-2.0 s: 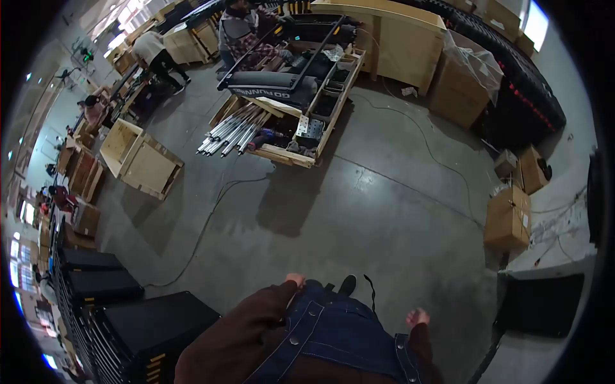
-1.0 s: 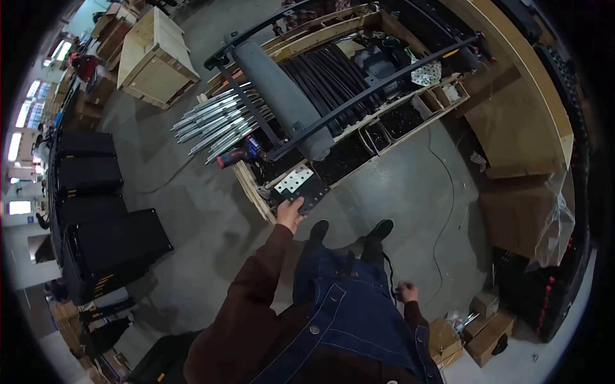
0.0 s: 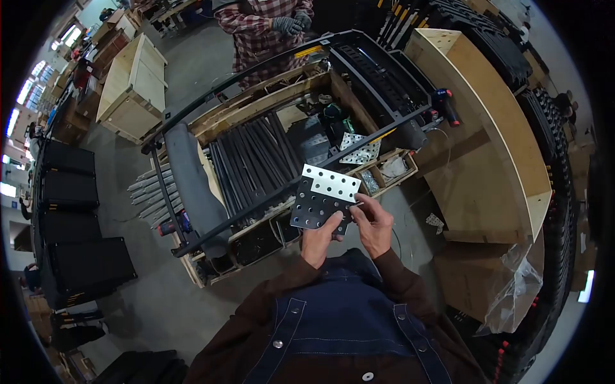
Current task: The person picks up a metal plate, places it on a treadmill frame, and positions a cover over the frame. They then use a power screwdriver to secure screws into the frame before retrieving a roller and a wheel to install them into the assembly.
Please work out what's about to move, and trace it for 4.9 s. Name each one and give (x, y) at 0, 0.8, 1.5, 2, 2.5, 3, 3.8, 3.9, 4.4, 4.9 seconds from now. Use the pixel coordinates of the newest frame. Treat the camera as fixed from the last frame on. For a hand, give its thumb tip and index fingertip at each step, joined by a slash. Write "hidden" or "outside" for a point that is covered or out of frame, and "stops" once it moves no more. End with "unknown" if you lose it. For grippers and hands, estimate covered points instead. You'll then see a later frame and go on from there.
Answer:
perforated metal plate with black pads: (325, 200) (367, 151) (356, 160) (294, 224) (231, 258) (225, 262) (188, 296) (188, 298) (187, 292) (198, 264)
left hand: (338, 214)/(337, 206) (384, 162)/(378, 156) (380, 171)/(368, 163) (317, 226)/(312, 219) (250, 261)/(249, 251) (243, 260)/(243, 254) (205, 295)/(205, 290) (203, 296)/(205, 291) (204, 292)/(206, 289) (212, 267)/(215, 266)
right hand: (354, 209)/(360, 196) (398, 108)/(399, 108) (388, 152)/(385, 145) (303, 189)/(302, 186) (256, 190)/(258, 189) (254, 242)/(248, 238) (186, 233)/(190, 233) (187, 234)/(192, 233) (190, 237)/(181, 220) (277, 256)/(278, 252)

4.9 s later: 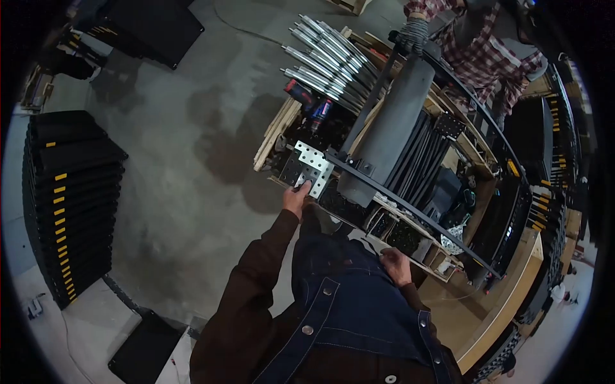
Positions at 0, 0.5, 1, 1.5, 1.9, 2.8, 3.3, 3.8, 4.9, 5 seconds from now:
perforated metal plate with black pads: (307, 170) (307, 184) (303, 176) (303, 183) stops
long black bar: hidden hidden hidden hidden (434, 175) (434, 210) (413, 261) (416, 271) (418, 272) (421, 278)
left hand: (307, 183)/(307, 182) (308, 195)/(305, 201) (301, 186)/(302, 194) (297, 220)/(295, 223) (295, 286)/(292, 289) (305, 255)/(301, 257) (312, 260)/(307, 262) (336, 273)/(331, 275) (348, 276)/(344, 276) (357, 274)/(354, 272)
right hand: (384, 256)/(385, 252) (389, 276)/(388, 275) (388, 260)/(386, 260) (407, 224)/(406, 223) (415, 204)/(421, 201) (422, 232)/(413, 235) (391, 291)/(381, 293) (399, 299)/(388, 300) (405, 297)/(397, 299) (409, 303)/(402, 304)

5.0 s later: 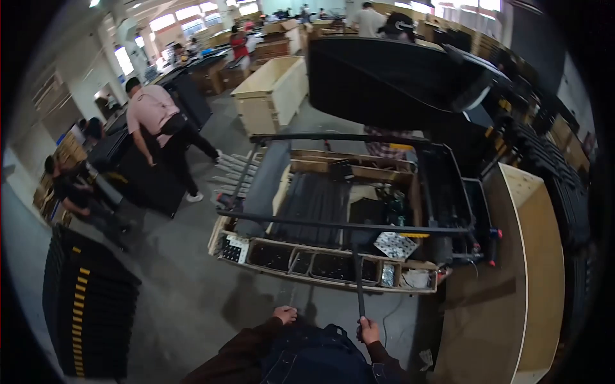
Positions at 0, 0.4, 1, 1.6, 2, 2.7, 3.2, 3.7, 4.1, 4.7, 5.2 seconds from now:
long black bar: (359, 286) (373, 297) (370, 183) (368, 195) (368, 201) hidden hidden hidden hidden hidden hidden
black UREVO treadmill deck with belt: (399, 82) (399, 82) (334, 162) (336, 163) (347, 162) (346, 177) (345, 181) (340, 182) (333, 196) (341, 192) (341, 194)
left hand: (296, 308)/(295, 310) (319, 217)/(313, 197) (344, 214)/(342, 214) (291, 142)/(302, 147) (293, 146)/(297, 151) (296, 197)/(299, 203) (321, 202)/(316, 198) (287, 190)/(284, 174) (261, 183)/(265, 172) (226, 203)/(228, 202) (224, 201)/(226, 200)
right hand: (362, 318)/(358, 324) (396, 342)/(387, 347) (371, 187)/(374, 182) (369, 197)/(369, 197) (370, 196)/(364, 200) (441, 209)/(443, 218) (444, 214)/(452, 214) (448, 203)/(446, 194) (451, 204)/(450, 199) (445, 218)/(448, 216) (451, 220)/(454, 214)

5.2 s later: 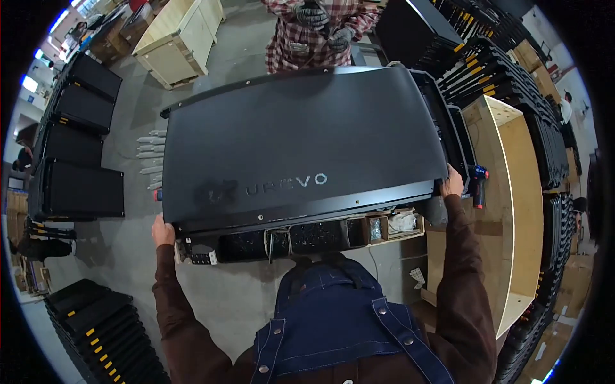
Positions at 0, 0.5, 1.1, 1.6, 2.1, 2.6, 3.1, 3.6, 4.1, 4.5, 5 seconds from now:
black UREVO treadmill deck with belt: (300, 146) (307, 148) (288, 141) stops
orange pneumatic screwdriver: hidden hidden (429, 211) (429, 217) (468, 252) (448, 286) (426, 262) (437, 232) (433, 216) (426, 202) (402, 190)
left hand: (164, 221)/(166, 215) (164, 221)/(163, 221) (313, 315)/(312, 319) (319, 315)/(320, 317) (272, 277)/(271, 277) (250, 247)/(249, 246) (287, 253)/(290, 249) (373, 261)/(375, 252) (373, 243)/(373, 238) (360, 219)/(367, 218) (354, 199)/(365, 203)
right hand: (445, 174)/(447, 166) (446, 181)/(446, 177) (430, 240)/(429, 239) (424, 208)/(421, 207) (479, 242)/(472, 236) (456, 279)/(461, 263) (432, 258)/(439, 233) (442, 222)/(440, 205) (429, 210)/(430, 192) (420, 194)/(422, 177) (386, 191)/(394, 166)

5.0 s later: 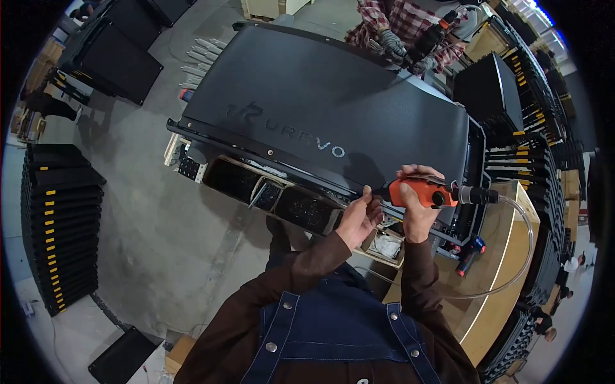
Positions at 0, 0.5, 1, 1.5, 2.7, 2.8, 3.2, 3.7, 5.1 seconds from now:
orange pneumatic screwdriver: (419, 193) (405, 174) (392, 176) (406, 192) (402, 199) (402, 199) (402, 199) (402, 199) (400, 185)
L-shaped metal socket wrench: (258, 195) (258, 195) (258, 195) (258, 195) (226, 243) (226, 244) (243, 238) (305, 250) (346, 225)
left hand: (364, 186)/(372, 196) (336, 169)/(338, 175) (336, 169)/(331, 177) (336, 171)/(331, 171) (229, 228)/(234, 225) (228, 224)/(235, 227) (245, 210)/(251, 214) (301, 231)/(304, 221) (357, 186)/(364, 191)
right hand: (404, 184)/(423, 167) (376, 188)/(382, 164) (365, 185)/(371, 164) (375, 191)/(393, 163) (268, 198)/(268, 196) (270, 199)/(270, 196) (264, 195)/(261, 195) (314, 228)/(315, 221) (380, 182)/(391, 162)

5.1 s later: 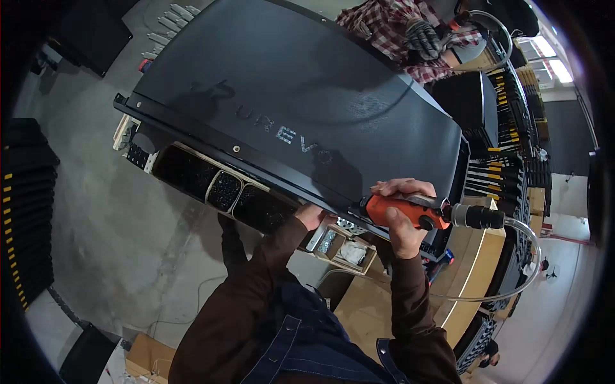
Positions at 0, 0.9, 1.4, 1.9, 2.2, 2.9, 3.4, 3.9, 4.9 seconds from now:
orange pneumatic screwdriver: (406, 212) (402, 209) (398, 213) (428, 222) (407, 289) (357, 329) (366, 318) (379, 304) (428, 285)
L-shaped metal socket wrench: (317, 236) (322, 234) (226, 197) (210, 190) (202, 187) stops
left hand: (333, 193)/(339, 198) (332, 206)/(338, 202) (220, 193)/(218, 186) (213, 183)/(211, 174) (234, 196)/(235, 183) (258, 220)/(262, 212) (258, 213)/(264, 210) (262, 206)/(264, 207) (394, 267)/(394, 264)
right hand: (388, 211)/(403, 186) (388, 217)/(407, 171) (374, 197)/(399, 177) (431, 211)/(442, 198) (416, 283)/(426, 272) (366, 322)/(376, 316) (373, 311)/(385, 303) (387, 299)/(398, 286) (443, 280)/(443, 275)

